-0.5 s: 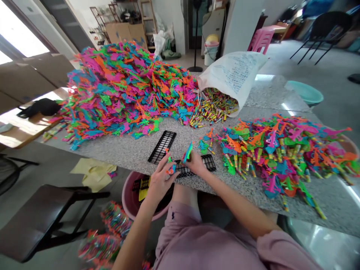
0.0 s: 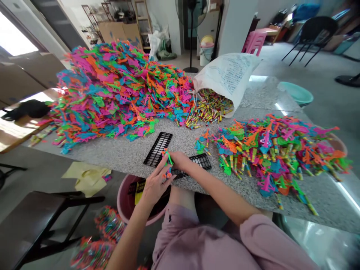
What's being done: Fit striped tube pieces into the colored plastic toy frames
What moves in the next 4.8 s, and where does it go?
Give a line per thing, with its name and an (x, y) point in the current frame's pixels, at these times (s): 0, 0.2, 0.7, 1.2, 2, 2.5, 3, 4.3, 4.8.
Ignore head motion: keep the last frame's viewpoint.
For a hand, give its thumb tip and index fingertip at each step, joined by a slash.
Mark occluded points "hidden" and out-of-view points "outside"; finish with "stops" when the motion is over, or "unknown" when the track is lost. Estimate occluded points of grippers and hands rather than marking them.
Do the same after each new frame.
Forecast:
bunch of colored plastic toys: (167, 167) (167, 164) (167, 163) (168, 161) (169, 162) (169, 162) (170, 162) (170, 164) (172, 160)
green and blue plastic toy: (200, 146) (200, 146) (196, 145) (175, 168) hidden hidden hidden hidden hidden
orange toy with striped tube: (206, 138) (206, 138) (206, 138) (206, 138) (199, 137) (173, 155) hidden hidden hidden
right hand: (170, 164)/(166, 159) (177, 160)/(174, 155) (198, 152)/(198, 149) (176, 173)/(175, 170) (188, 144)/(189, 142) (172, 159)/(170, 157) (209, 161)/(209, 157) (189, 169)/(187, 161) (200, 155)/(196, 151)

